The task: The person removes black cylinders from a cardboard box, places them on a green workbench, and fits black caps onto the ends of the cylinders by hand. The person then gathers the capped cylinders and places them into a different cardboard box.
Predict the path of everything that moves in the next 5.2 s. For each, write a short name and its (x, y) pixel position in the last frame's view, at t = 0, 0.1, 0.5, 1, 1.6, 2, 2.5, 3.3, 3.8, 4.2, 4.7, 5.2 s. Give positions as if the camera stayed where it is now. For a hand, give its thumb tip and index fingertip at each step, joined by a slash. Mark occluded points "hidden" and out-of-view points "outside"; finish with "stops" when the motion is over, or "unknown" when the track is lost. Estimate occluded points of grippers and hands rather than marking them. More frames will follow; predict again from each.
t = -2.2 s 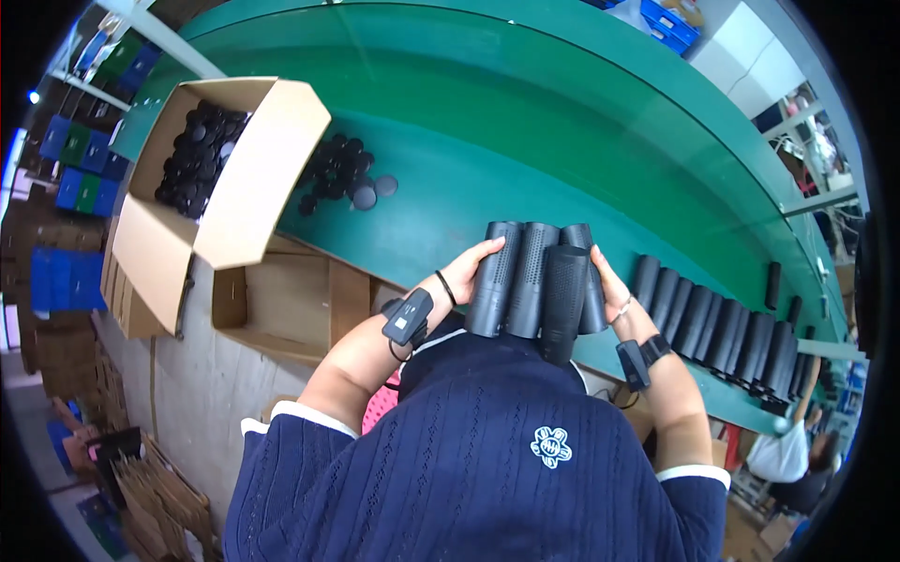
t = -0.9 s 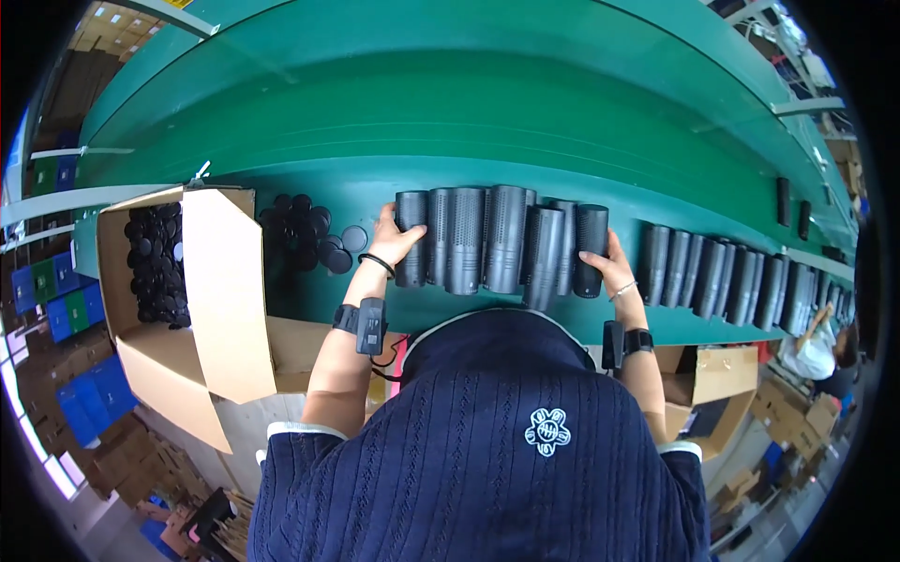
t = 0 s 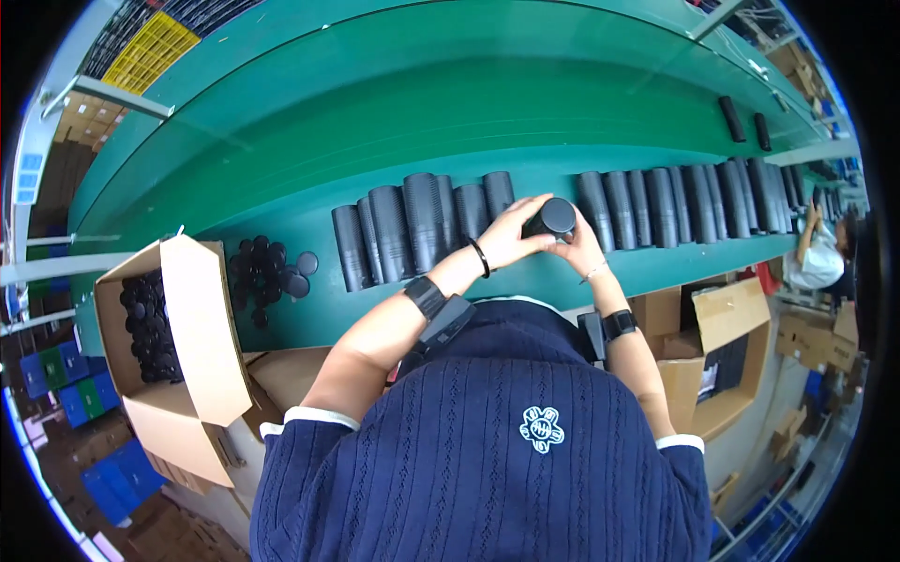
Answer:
black cylinder: (550, 219) (566, 220) (612, 218) (625, 214) (627, 228) (618, 232) (620, 225) (635, 217) (644, 259) (622, 253) (611, 135) (588, 93)
black cylinder: (499, 195) (499, 195) (499, 195) (499, 195) (499, 195) (499, 195) (499, 195) (499, 195) (499, 195) (499, 195) (506, 221) (516, 214)
left hand: (552, 246)/(552, 195) (556, 242)/(554, 199) (572, 243)/(567, 205) (559, 264)/(560, 218) (562, 272)/(561, 226) (561, 268)/(561, 224) (560, 270)/(563, 225) (570, 264)/(572, 222) (545, 255)/(543, 229) (550, 246)/(547, 224) (517, 192)/(482, 165) (524, 240)/(518, 195)
right hand: (544, 248)/(556, 203) (559, 245)/(567, 204) (578, 230)/(580, 208) (558, 265)/(564, 216) (558, 274)/(567, 224) (574, 250)/(566, 222) (559, 272)/(567, 227) (577, 253)/(574, 224) (552, 231)/(555, 234) (532, 269)/(534, 216) (583, 169)/(595, 154) (573, 113)/(589, 100)

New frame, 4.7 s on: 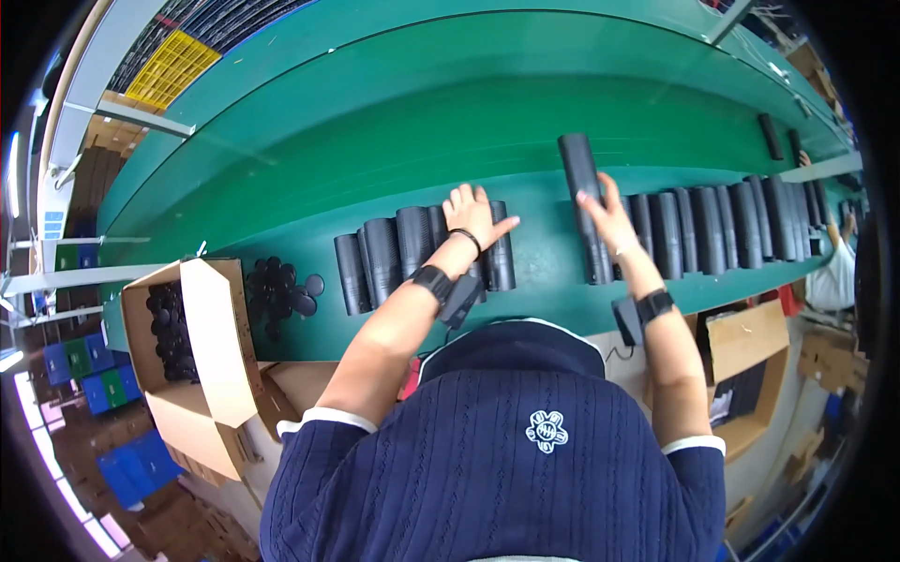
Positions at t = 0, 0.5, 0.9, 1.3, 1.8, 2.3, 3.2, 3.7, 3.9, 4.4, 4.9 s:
black cylinder: (579, 171) (575, 115) (564, 90) (571, 104) stops
black cylinder: (501, 250) (501, 244) (503, 245) (507, 241) (515, 268) (507, 228) (534, 113) (506, 122) stops
black cylinder: (463, 246) (463, 246) (463, 246) (463, 246) (463, 246) (463, 246) (478, 265) (503, 265) (509, 274) (486, 264) (500, 241)
left hand: (513, 220)/(478, 193) (511, 272)/(505, 227) (519, 275)/(512, 236) (524, 270)/(517, 230) (534, 282)/(529, 247) (512, 232)/(508, 201) (492, 248)/(482, 214) (517, 287)/(509, 242) (522, 290)/(516, 256) (489, 263)/(492, 239) (458, 215)/(462, 203)
right hand: (579, 197)/(595, 178) (575, 134)/(594, 118) (575, 133)/(581, 110) (584, 241)/(585, 204) (537, 258)/(531, 245) (536, 256)/(539, 205) (543, 138)/(551, 115) (520, 248)/(511, 234) (526, 266)/(519, 253) (514, 266)/(507, 257) (504, 279)/(501, 229)

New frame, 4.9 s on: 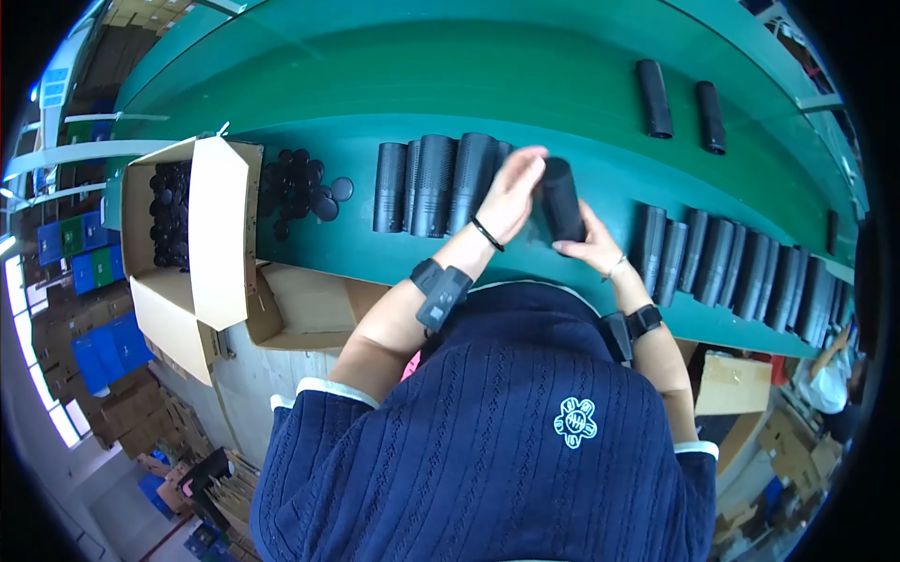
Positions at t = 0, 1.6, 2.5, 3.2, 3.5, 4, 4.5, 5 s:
black cylinder: (560, 202) (633, 91) stops
black cylinder: (471, 181) (542, 223) (549, 233) (559, 239) (568, 237) (576, 92) (588, 76) (588, 76)
black cylinder: (502, 157) (502, 157) (502, 157) (502, 157) (502, 157) (485, 209) (509, 192) (525, 226)
left hand: (538, 163)/(543, 151) (544, 234)/(556, 197) (552, 252)/(563, 203) (548, 243)/(561, 208) (540, 203)/(549, 186) (510, 173)/(497, 140) (511, 208)/(502, 150) (533, 244)/(529, 200)
right hand: (557, 243)/(567, 191) (566, 214)/(560, 207) (546, 249)/(565, 201) (557, 235)/(559, 209) (547, 219)/(560, 183) (547, 120)/(570, 89) (514, 153)/(507, 158) (545, 222)/(537, 205)

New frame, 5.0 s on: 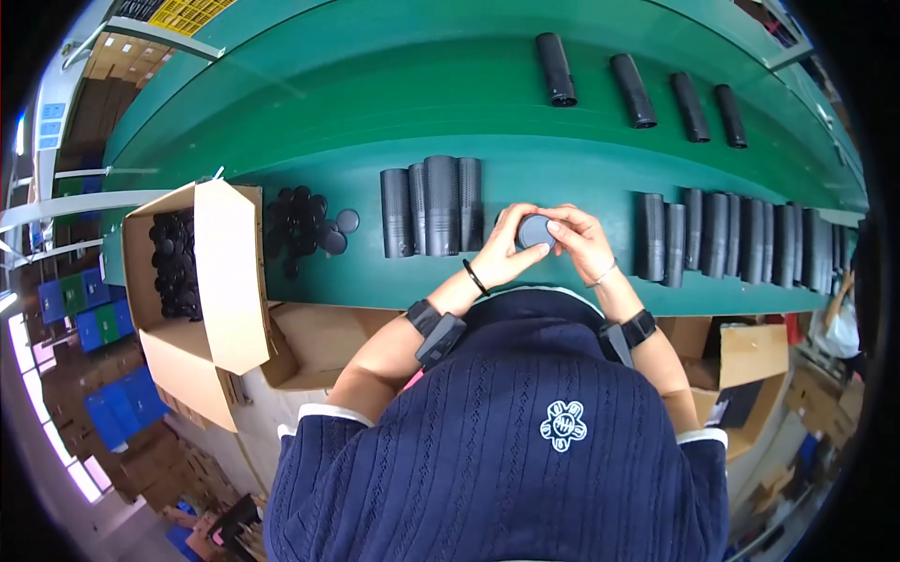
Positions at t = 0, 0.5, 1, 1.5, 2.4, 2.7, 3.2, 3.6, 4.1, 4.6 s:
black cylinder: (534, 232) (528, 211) (534, 220) (535, 228) (536, 231) (540, 226) (539, 228) (529, 231) (524, 230) (532, 236)
left hand: (543, 248)/(533, 207) (542, 235)/(530, 188) (542, 243)/(535, 199) (542, 249)/(537, 206) (545, 254)/(540, 209) (549, 249)/(541, 206) (542, 243)/(539, 200) (537, 258)/(534, 208) stops
right hand: (552, 225)/(541, 211) (547, 219)/(539, 188) (533, 242)/(539, 193) (537, 254)/(543, 201) (534, 259)/(544, 202) (537, 251)/(548, 200) (531, 250)/(542, 200) (535, 255)/(539, 205) (534, 247)/(535, 206) (535, 258)/(540, 208)

